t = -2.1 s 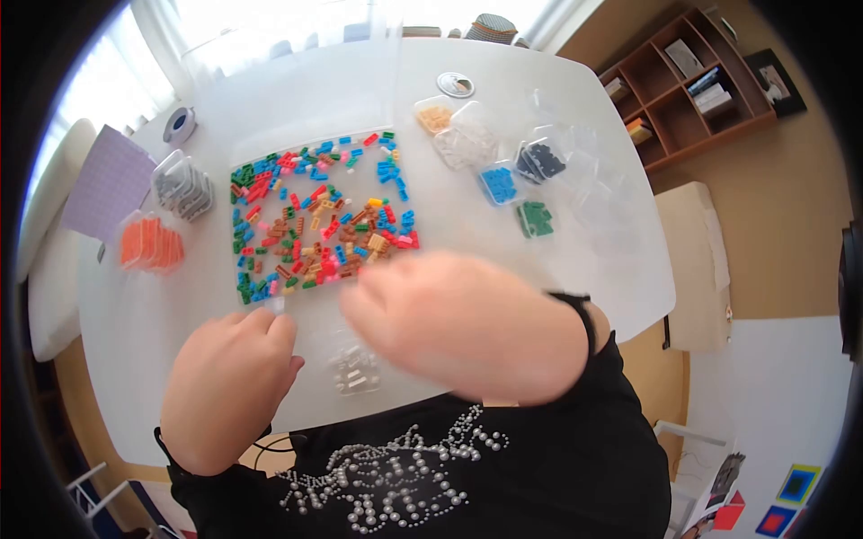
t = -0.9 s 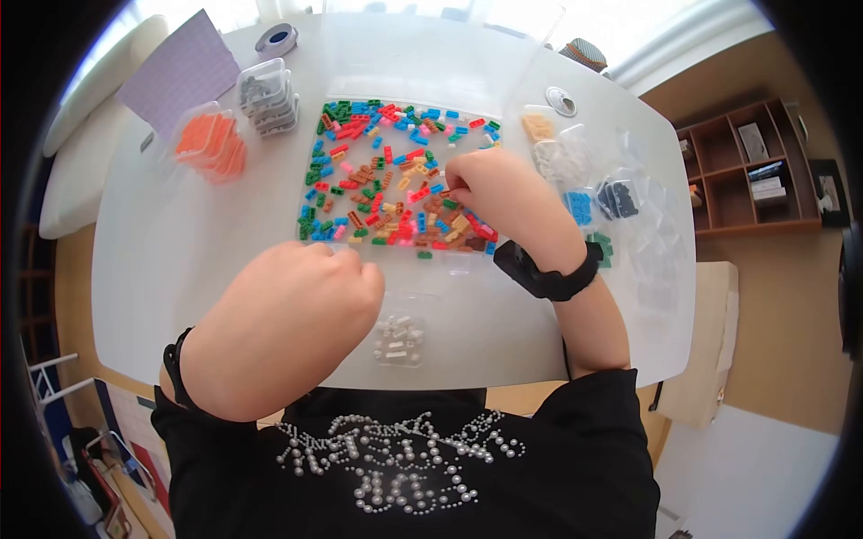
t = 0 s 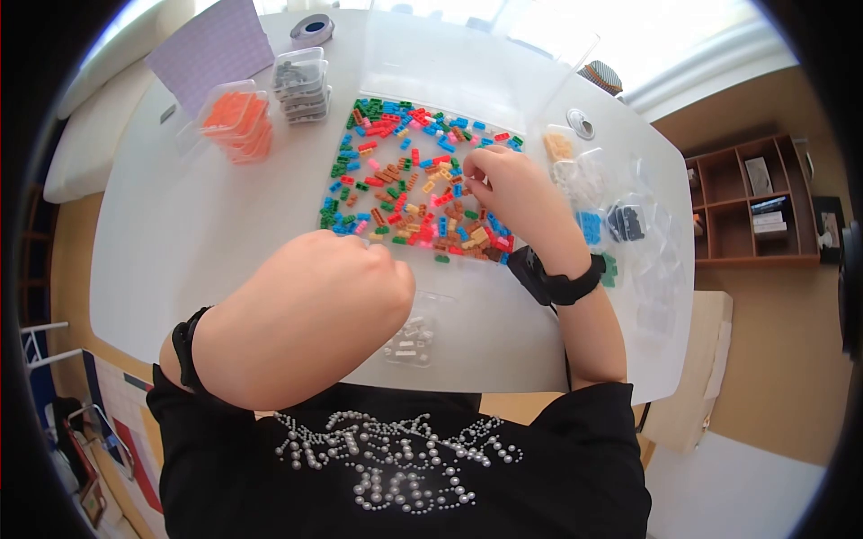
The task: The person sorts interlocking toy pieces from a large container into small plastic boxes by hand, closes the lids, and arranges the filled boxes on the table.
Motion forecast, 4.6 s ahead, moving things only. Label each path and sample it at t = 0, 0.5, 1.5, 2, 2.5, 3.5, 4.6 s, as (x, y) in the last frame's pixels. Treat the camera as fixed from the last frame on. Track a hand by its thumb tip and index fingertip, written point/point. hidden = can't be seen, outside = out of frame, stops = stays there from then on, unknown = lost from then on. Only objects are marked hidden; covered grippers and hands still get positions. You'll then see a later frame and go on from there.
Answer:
left hand: (364, 319)/(353, 300) (369, 322)/(356, 304) (355, 314)/(361, 304) (347, 325)/(344, 325) (355, 285)/(343, 278) (431, 119)/(426, 112) (451, 114)/(450, 108)
right hand: (474, 177)/(478, 174) (472, 193)/(471, 185) (484, 164)/(478, 153) (486, 167)/(486, 157) (442, 369)/(430, 356) (529, 292)/(524, 301) (535, 291)/(528, 298)

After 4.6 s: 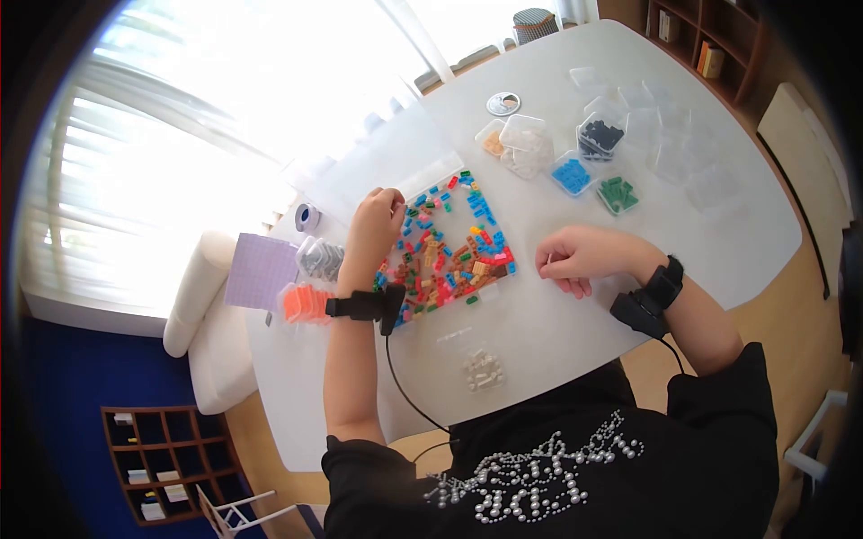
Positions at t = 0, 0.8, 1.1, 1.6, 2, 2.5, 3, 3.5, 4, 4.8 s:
left hand: (401, 206)/(400, 202) (411, 203)/(412, 200) (402, 206)/(401, 200) (478, 395)/(493, 376) (481, 398)/(489, 373) (412, 325)/(403, 306) (407, 313)/(395, 297) (420, 322)/(406, 302) stops
right hand: (546, 272)/(550, 281) (547, 272)/(549, 280) (546, 271)/(547, 280) (547, 273)/(549, 281) (501, 244)/(507, 241) (459, 183)/(459, 185) (451, 183)/(445, 182) (449, 184)/(447, 189) stops

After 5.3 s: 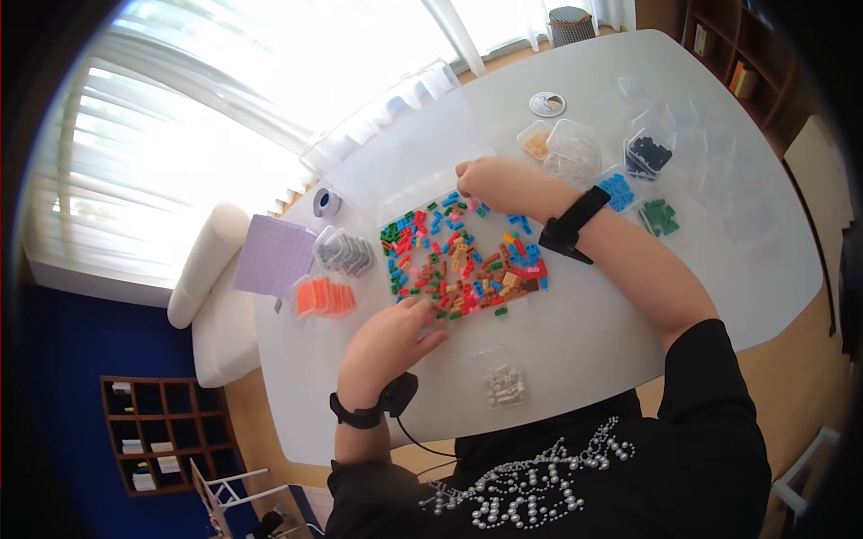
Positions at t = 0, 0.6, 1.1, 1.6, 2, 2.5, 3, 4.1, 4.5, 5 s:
right hand: (480, 190)/(476, 195) (485, 191)/(482, 195) (488, 188)/(474, 189) (490, 195)/(473, 200) (489, 199)/(474, 202) (488, 198)/(470, 200) (492, 201)/(477, 205) (506, 416)/(498, 407) (515, 420)/(504, 409) (557, 454)/(536, 437)

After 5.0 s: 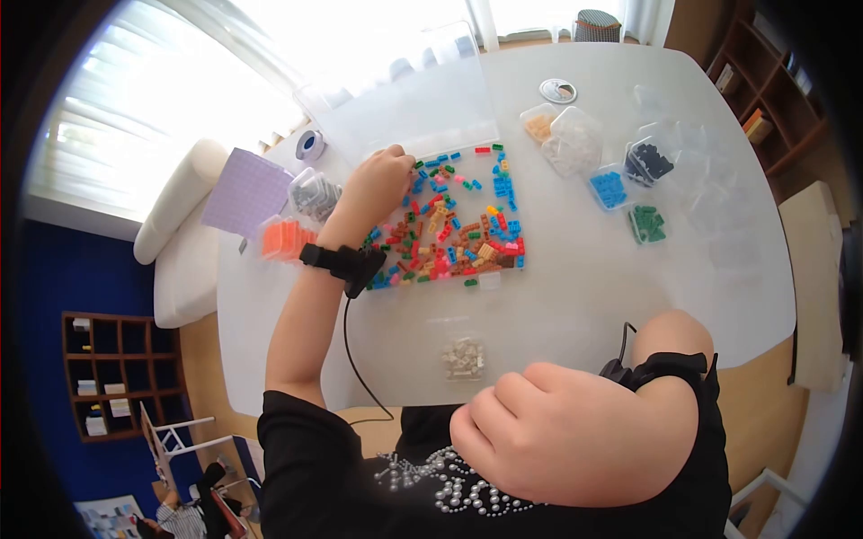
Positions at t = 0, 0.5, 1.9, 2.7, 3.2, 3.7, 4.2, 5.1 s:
left hand: (406, 172)/(409, 167) (406, 175)/(406, 174) (419, 165)/(413, 166) (394, 366)/(377, 365) (427, 370)/(419, 372) (411, 385)/(395, 374) (430, 372)/(412, 348) (420, 356)/(417, 346)
right hand: (518, 439)/(499, 417) (606, 523)/(628, 515) (457, 169)/(442, 161) (431, 159)/(434, 156) (434, 163)/(438, 164) (446, 163)/(442, 161) (461, 211)/(467, 203) (471, 365)/(466, 354)

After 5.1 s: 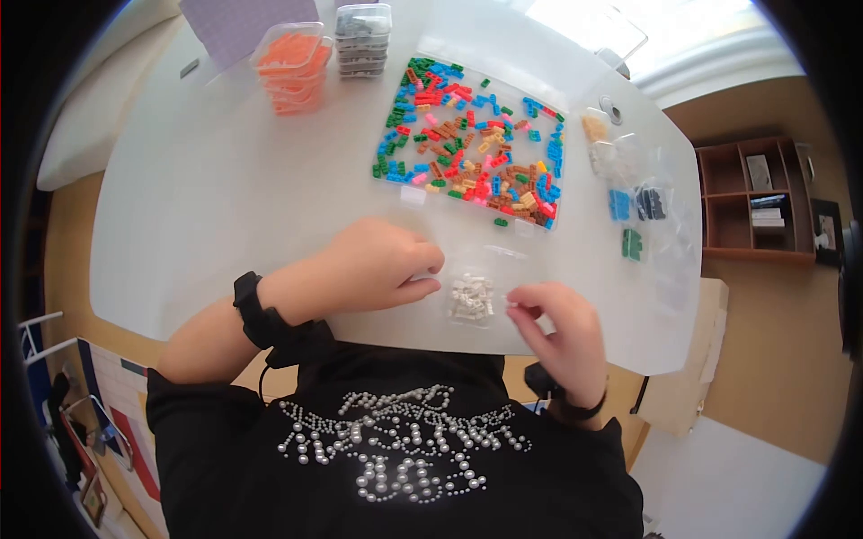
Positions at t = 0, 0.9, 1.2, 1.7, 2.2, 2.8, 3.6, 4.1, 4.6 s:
small clear box of white bricks: (471, 299) (471, 299) (471, 299) (471, 299) (471, 299) hidden hidden (526, 281) (528, 291)
small clear box of white bricks: (624, 156) (627, 153) (594, 246) (562, 269) stops
small clear box of white bricks: hidden (611, 159) (611, 159) (614, 159) (617, 221) (396, 299) (405, 275) stops
small clear box of white bricks: hidden (603, 164) (603, 164) (607, 166) (611, 229) (403, 311) (446, 296) hidden hidden
left hand: (427, 284)/(427, 271) (428, 285)/(420, 275) (425, 285)/(420, 275) (427, 281)/(427, 270) (426, 280)/(426, 269) (415, 221)/(415, 223) (366, 282)/(426, 240) (388, 306)/(451, 227) (400, 299)/(460, 227)
right hand: (513, 311)/(516, 298) (616, 167)/(640, 135) (589, 275)/(601, 220) (603, 179)/(626, 131) (603, 240)/(624, 195) (396, 339)/(396, 266) (443, 318)/(446, 260) (423, 308)/(423, 270) (422, 282)/(418, 259)

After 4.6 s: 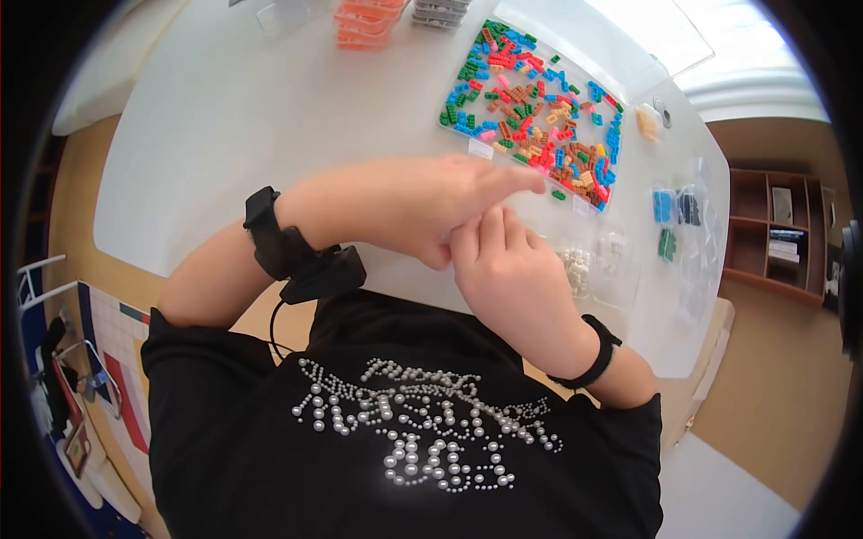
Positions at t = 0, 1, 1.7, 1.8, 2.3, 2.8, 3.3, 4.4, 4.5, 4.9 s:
small clear box of white bricks: (614, 252) (614, 252) (614, 252) (614, 252) (617, 262) (620, 271) (614, 362) (508, 335) (512, 340) (524, 321)
small clear box of white bricks: hidden (526, 266) (508, 302) (513, 293) (551, 268) stops
left hand: (454, 255)/(533, 189) (432, 296)/(454, 212) (487, 327)/(505, 271) (483, 316)/(499, 256) (487, 305)/(491, 225) (497, 287)/(502, 237) (526, 339)/(544, 289) (475, 374)/(503, 297) (476, 375)/(506, 294) (491, 385)/(515, 271)
right hand: (480, 241)/(481, 216) (532, 297)/(537, 264) (529, 313)/(538, 282) (542, 284)/(536, 254) (620, 205)/(612, 176) (614, 282)/(624, 233) (604, 386)/(622, 332) (498, 381)/(522, 306) (506, 380)/(527, 306) (523, 356)/(540, 318)

